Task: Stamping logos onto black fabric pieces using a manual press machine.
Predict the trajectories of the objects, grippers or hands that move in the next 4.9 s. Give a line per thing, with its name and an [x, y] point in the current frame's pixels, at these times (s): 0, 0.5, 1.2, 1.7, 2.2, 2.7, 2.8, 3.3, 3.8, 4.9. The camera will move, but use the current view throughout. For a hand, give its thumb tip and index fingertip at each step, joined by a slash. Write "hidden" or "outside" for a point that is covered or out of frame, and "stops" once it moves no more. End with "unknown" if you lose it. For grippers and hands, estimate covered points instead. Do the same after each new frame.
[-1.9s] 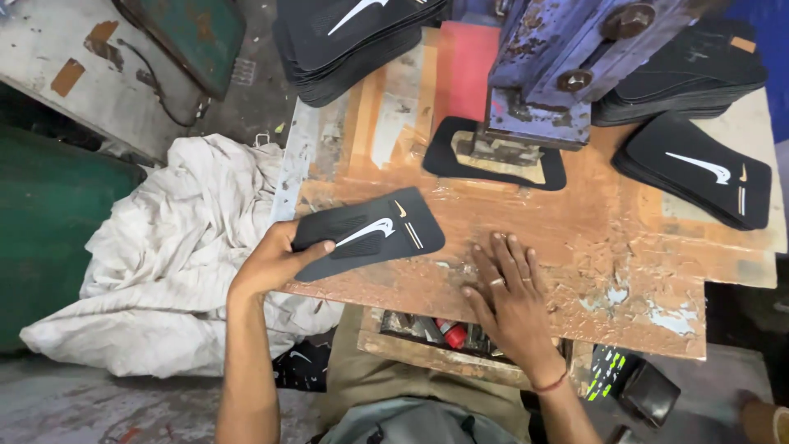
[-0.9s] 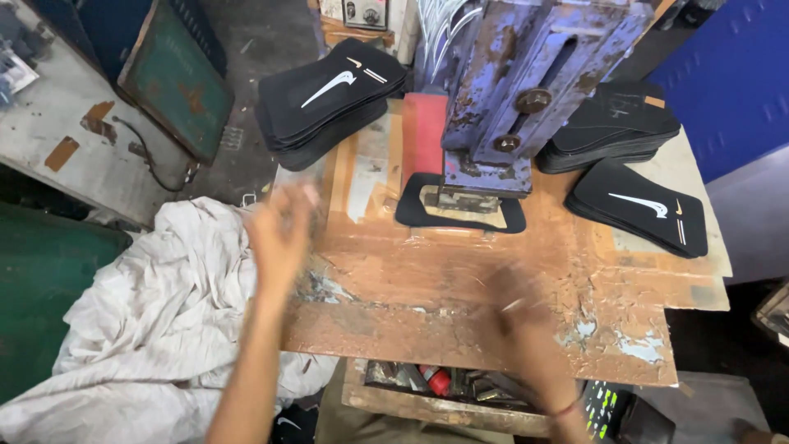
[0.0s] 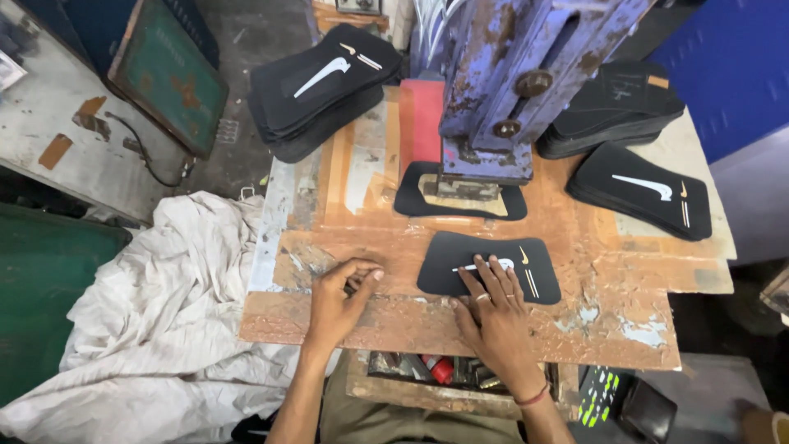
black fabric piece with logo: [460, 194] [460, 194] [345, 269] [349, 265] [346, 268] [325, 74] stops
black fabric piece with logo: [488, 268] [491, 266] [468, 192] [457, 192] [457, 192] [457, 192] [457, 192] [457, 192] [457, 192] [334, 276]
black fabric piece with logo: [644, 189] [644, 189] [644, 189] [644, 189] [644, 189] [644, 189] [644, 189] [580, 241] [482, 266] [468, 192]
left hand: [379, 275]/[378, 269] [402, 197]/[391, 175] [308, 280]/[308, 281] [314, 279]/[316, 277] [311, 282]/[314, 273] [267, 82]/[226, 43] [264, 126]/[237, 99] [367, 269]/[370, 266] [368, 268]/[369, 263] [292, 287]/[298, 277]
right hand: [456, 304]/[464, 273] [456, 304]/[464, 270] [413, 257]/[425, 205] [423, 293]/[431, 244] [440, 321]/[449, 282] [441, 320]/[449, 281] [451, 318]/[459, 278] [576, 270]/[579, 253] [462, 301]/[471, 275] [415, 264]/[428, 211]

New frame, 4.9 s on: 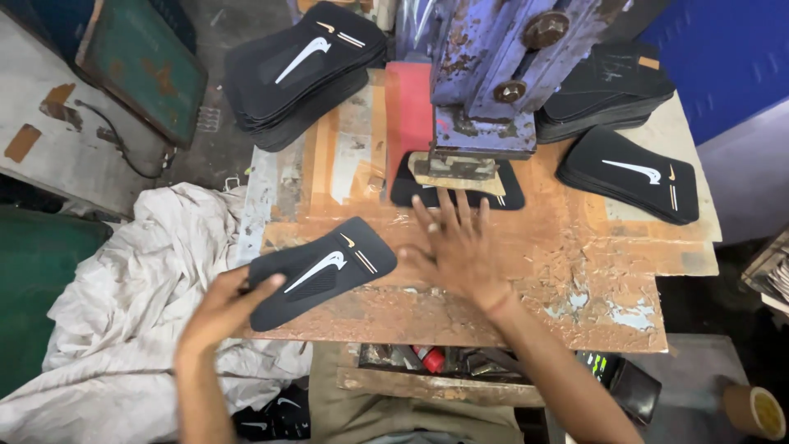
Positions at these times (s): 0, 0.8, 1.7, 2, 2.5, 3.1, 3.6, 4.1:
black fabric piece with logo: [320, 271] [331, 268] [305, 61] stops
black fabric piece with logo: [456, 183] [449, 181] [449, 181] [449, 181] [449, 181] [449, 181] [327, 279] [333, 276]
black fabric piece with logo: [632, 173] [632, 173] [632, 173] [631, 184] [469, 263] [468, 260] [468, 239] [451, 186]
left hand: [277, 284]/[284, 272] [294, 288]/[296, 280] [415, 393]/[405, 367] [476, 423]/[489, 398] [367, 264]/[365, 264] [389, 186]/[376, 167] [271, 283]/[275, 279] [294, 279]/[300, 276]
right hand: [403, 257]/[416, 202] [431, 313]/[437, 271] [508, 260]/[521, 231] [602, 215]/[614, 186] [446, 298]/[458, 271] [439, 302]/[451, 268] [415, 316]/[423, 263] [394, 247]/[409, 200]

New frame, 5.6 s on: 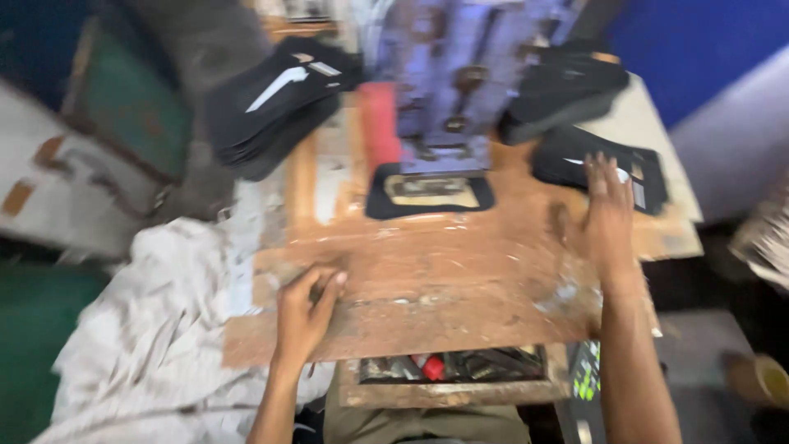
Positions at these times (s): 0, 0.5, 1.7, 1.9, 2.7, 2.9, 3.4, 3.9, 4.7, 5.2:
black fabric piece with logo: [430, 192] [430, 192] [311, 289] [318, 285] [321, 288] [304, 253] [279, 83] stops
black fabric piece with logo: [600, 170] [467, 266] [448, 235] [427, 181] [427, 192] [427, 192] [427, 192] [427, 192] [427, 192] [406, 216]
black fabric piece with logo: hidden [575, 189] [575, 189] [575, 189] [575, 189] [575, 189] [575, 189] [554, 213] [458, 264] [461, 267]
left hand: [337, 275]/[339, 272] [342, 280]/[346, 281] [262, 311]/[260, 299] [284, 300]/[289, 296] [283, 302]/[285, 292] [259, 262]/[259, 258] [266, 200]/[272, 195] [349, 278]/[349, 276] [348, 249]/[331, 222] [352, 223]/[347, 208]
right hand: [556, 210]/[580, 166] [453, 306]/[453, 282] [402, 316]/[409, 257] [381, 251]/[389, 201] [420, 318]/[423, 275] [418, 316]/[422, 273] [456, 285]/[462, 254] [562, 239]/[565, 226] [439, 302]/[447, 273] [410, 339]/[419, 283]

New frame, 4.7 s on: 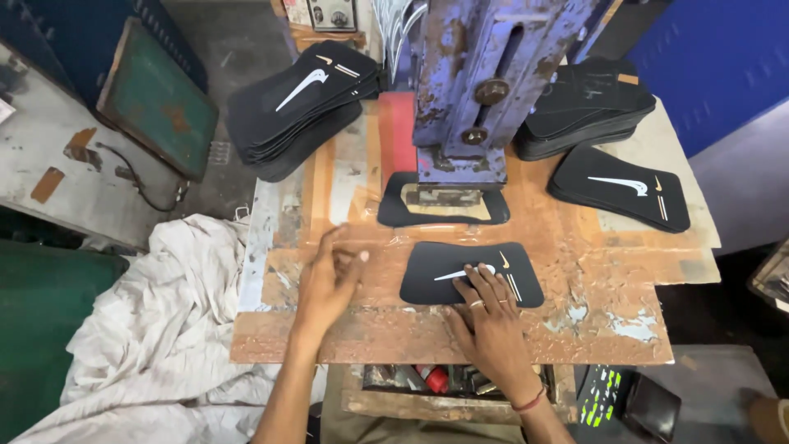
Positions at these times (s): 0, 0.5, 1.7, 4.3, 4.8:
black fabric piece with logo: [443, 202] [421, 222] [324, 284] [309, 86] [309, 86]
black fabric piece with logo: [471, 274] [474, 277] [444, 197] [444, 197] [464, 190]
left hand: [362, 252]/[347, 223] [367, 226]/[363, 211] [288, 296]/[288, 293] [338, 239]/[327, 232] [413, 187]/[410, 183]
right hand: [449, 311]/[458, 282] [417, 345]/[430, 290] [424, 326]/[430, 278] unknown

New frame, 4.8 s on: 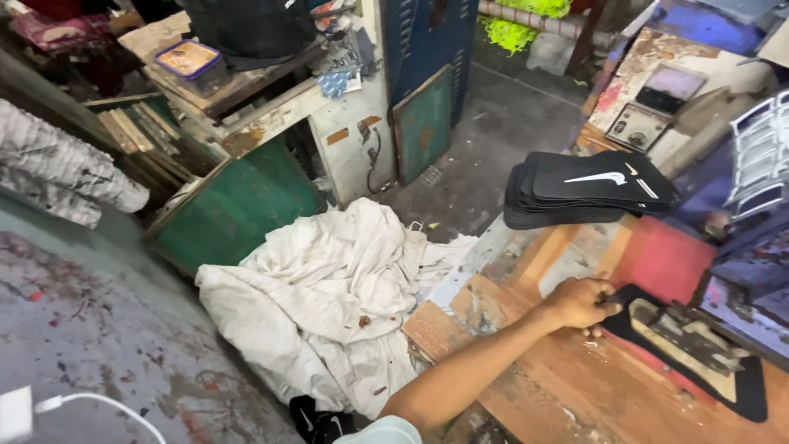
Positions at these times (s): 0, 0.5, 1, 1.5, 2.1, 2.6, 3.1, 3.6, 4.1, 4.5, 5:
black fabric piece with logo: [684, 349] [537, 371] [596, 166] [598, 176] stops
black fabric piece with logo: hidden outside outside [685, 353] [671, 334] [669, 337] [669, 337] [669, 337] [669, 337] [670, 336] [679, 334]
black fabric piece with logo: hidden hidden outside outside outside outside outside outside [659, 421] stops
left hand: [623, 309]/[619, 304] [500, 349]/[494, 338] [562, 160]/[558, 139] [600, 275]/[601, 267] [608, 273]/[610, 264] [594, 207]/[583, 220] [582, 202]/[571, 218] [588, 210]/[588, 210] [605, 255]/[606, 237] [599, 305]/[600, 287] [613, 298]/[620, 281]

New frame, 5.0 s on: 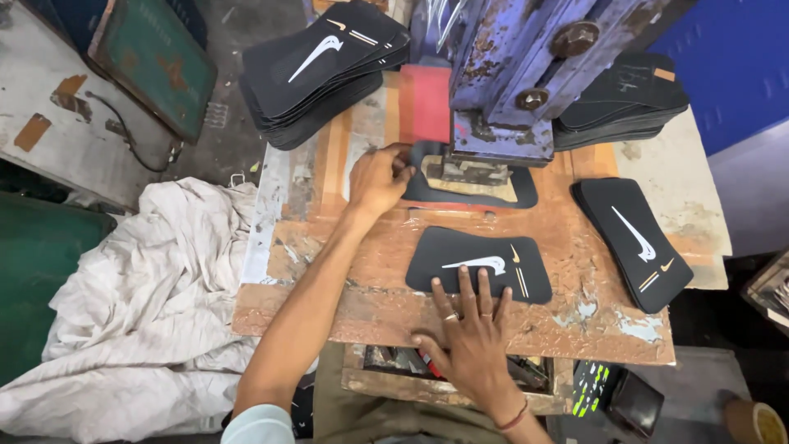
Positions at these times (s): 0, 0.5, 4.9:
black fabric piece with logo: [469, 178] [383, 94] hidden
black fabric piece with logo: [478, 265] [468, 184] [333, 32]
left hand: [413, 171]/[412, 150] [330, 99]/[334, 88] [282, 38]/outside
right hand: [418, 331]/[438, 278] [405, 242]/[419, 195] unknown

